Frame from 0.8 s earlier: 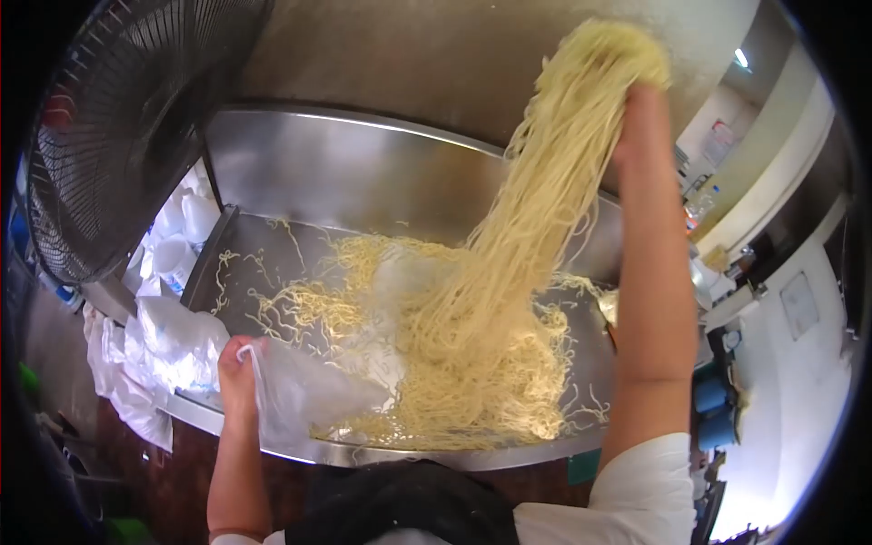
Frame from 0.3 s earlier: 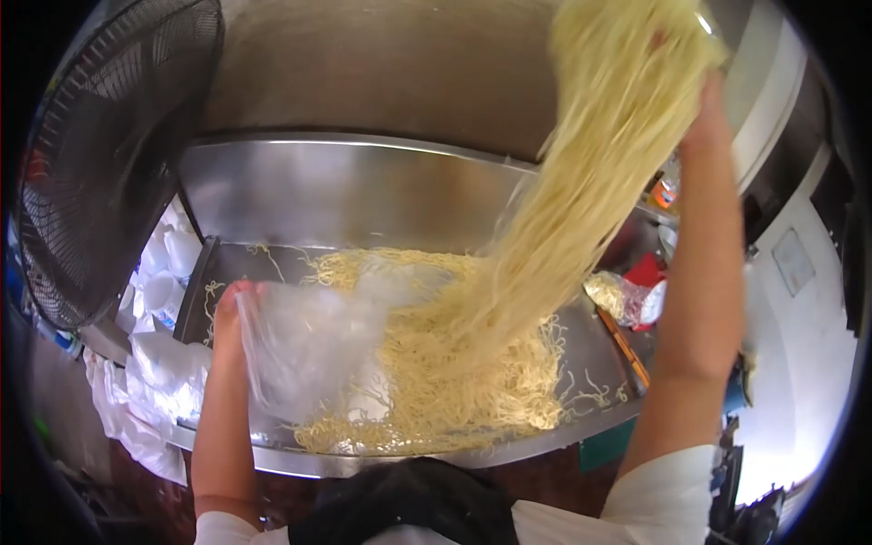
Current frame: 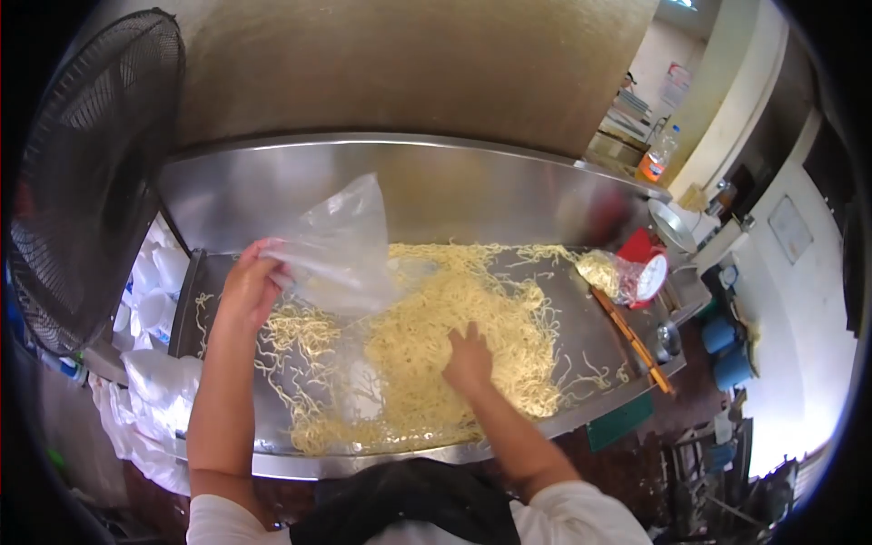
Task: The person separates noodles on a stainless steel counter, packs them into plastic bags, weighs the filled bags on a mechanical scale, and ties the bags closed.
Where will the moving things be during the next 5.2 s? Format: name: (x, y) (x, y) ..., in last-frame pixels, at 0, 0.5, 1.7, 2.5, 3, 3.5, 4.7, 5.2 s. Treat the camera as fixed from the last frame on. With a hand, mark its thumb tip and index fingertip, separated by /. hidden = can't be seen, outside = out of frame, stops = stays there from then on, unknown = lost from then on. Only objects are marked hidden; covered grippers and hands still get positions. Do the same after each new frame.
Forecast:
clear plastic bag: (338, 253) (478, 252) (280, 406) hidden hidden (292, 375) (294, 386) (295, 376)
bunch of yellow noodles: (450, 334) (427, 343) (308, 381) (311, 328) (230, 263) (287, 300) (311, 399) (327, 386)
left hand: (277, 252)/(279, 240) (403, 288)/(400, 272) (349, 405)/(339, 371) (240, 350)/(258, 304) (153, 221)/(186, 188) (281, 276)/(285, 249) (264, 351)/(271, 343) (334, 397)/(340, 373)
right hand: (452, 370)/(451, 338) (422, 313)/(425, 279) (308, 397)/(307, 374) (506, 333)/(508, 319) (513, 337)/(507, 310) (383, 415)/(378, 391) (318, 386)/(307, 365) (331, 391)/(322, 379)

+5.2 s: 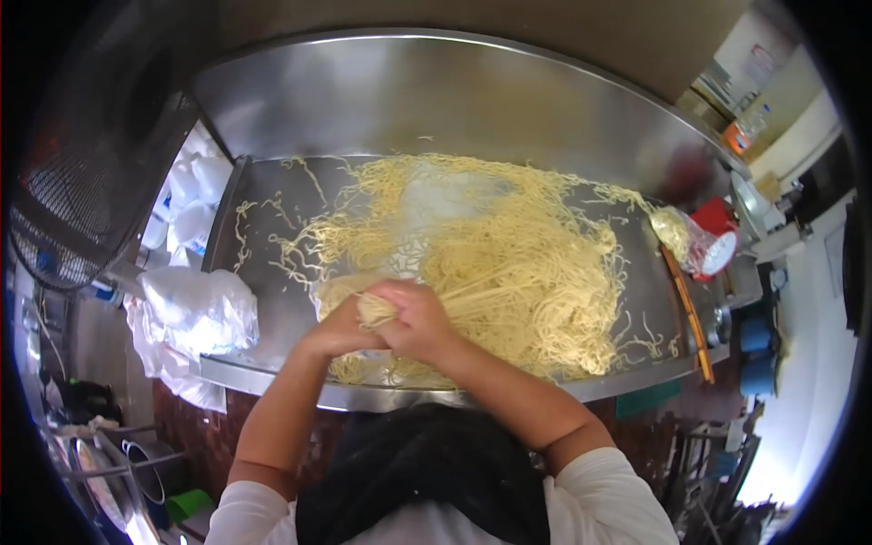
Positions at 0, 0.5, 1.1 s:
clear plastic bag: (341, 296) (358, 335) (330, 318)
bunch of yellow noodles: (377, 311) (390, 294) (332, 311)
left hand: (383, 324)/(393, 297) (360, 306)/(357, 294) (293, 282)/(300, 270)
right hand: (382, 319)/(373, 303) (466, 296)/(473, 309) (368, 334)/(375, 308)

